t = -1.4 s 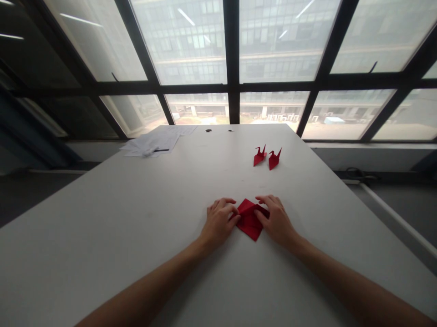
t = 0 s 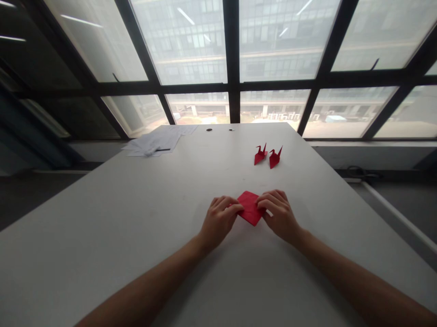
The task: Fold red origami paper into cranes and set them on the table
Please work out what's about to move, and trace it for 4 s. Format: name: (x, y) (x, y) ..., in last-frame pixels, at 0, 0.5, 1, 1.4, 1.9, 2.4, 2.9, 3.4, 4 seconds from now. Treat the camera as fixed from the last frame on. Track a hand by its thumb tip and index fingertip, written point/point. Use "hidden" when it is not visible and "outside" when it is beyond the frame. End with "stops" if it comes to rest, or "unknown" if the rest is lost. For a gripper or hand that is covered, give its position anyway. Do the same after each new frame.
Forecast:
left hand: (239, 210)/(244, 211) (246, 221)/(244, 216) (244, 214)/(246, 214) (246, 221)/(246, 213) (245, 217)/(245, 214) (242, 216)/(246, 214) (250, 224)/(256, 214) stops
right hand: (262, 207)/(258, 213) (268, 217)/(255, 216) (257, 209)/(256, 213) (251, 218)/(254, 220) (255, 212)/(255, 214) (259, 207)/(256, 205) (259, 207)/(255, 206) (261, 203)/(258, 198) (260, 207)/(256, 197)

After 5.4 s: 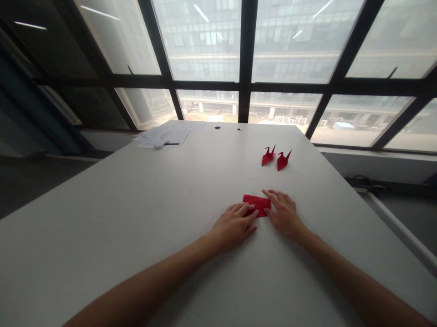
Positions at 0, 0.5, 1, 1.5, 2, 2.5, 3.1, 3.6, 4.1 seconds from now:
folded red origami paper: (257, 205) (256, 206) (256, 204) (255, 204) (259, 209) (260, 213) (259, 218) stops
right hand: (270, 207)/(264, 191) (263, 215)/(256, 205) (257, 226)/(256, 205) (259, 220)/(254, 208) (270, 204)/(266, 204) (269, 207)/(267, 196) (268, 214)/(259, 210) (264, 216)/(254, 215) (264, 212)/(258, 217)

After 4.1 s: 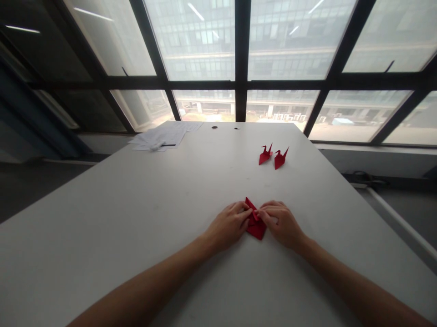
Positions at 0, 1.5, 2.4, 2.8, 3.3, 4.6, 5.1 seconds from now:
right hand: (261, 212)/(255, 217) (258, 212)/(252, 204) (257, 213)/(252, 204) (257, 212)/(252, 201) (256, 214)/(249, 201) (257, 210)/(255, 195) (260, 210)/(256, 197)

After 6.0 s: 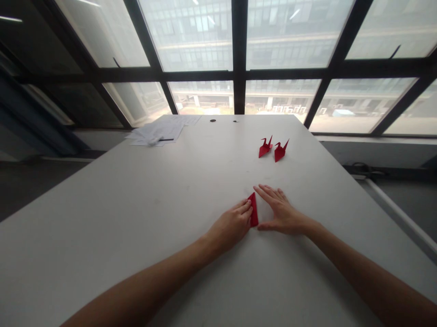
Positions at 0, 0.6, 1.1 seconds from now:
left hand: (253, 220)/(258, 210) (244, 213)/(249, 199) (257, 241)/(255, 213)
right hand: (258, 218)/(255, 188) (254, 218)/(246, 197) (253, 217)/(247, 196)

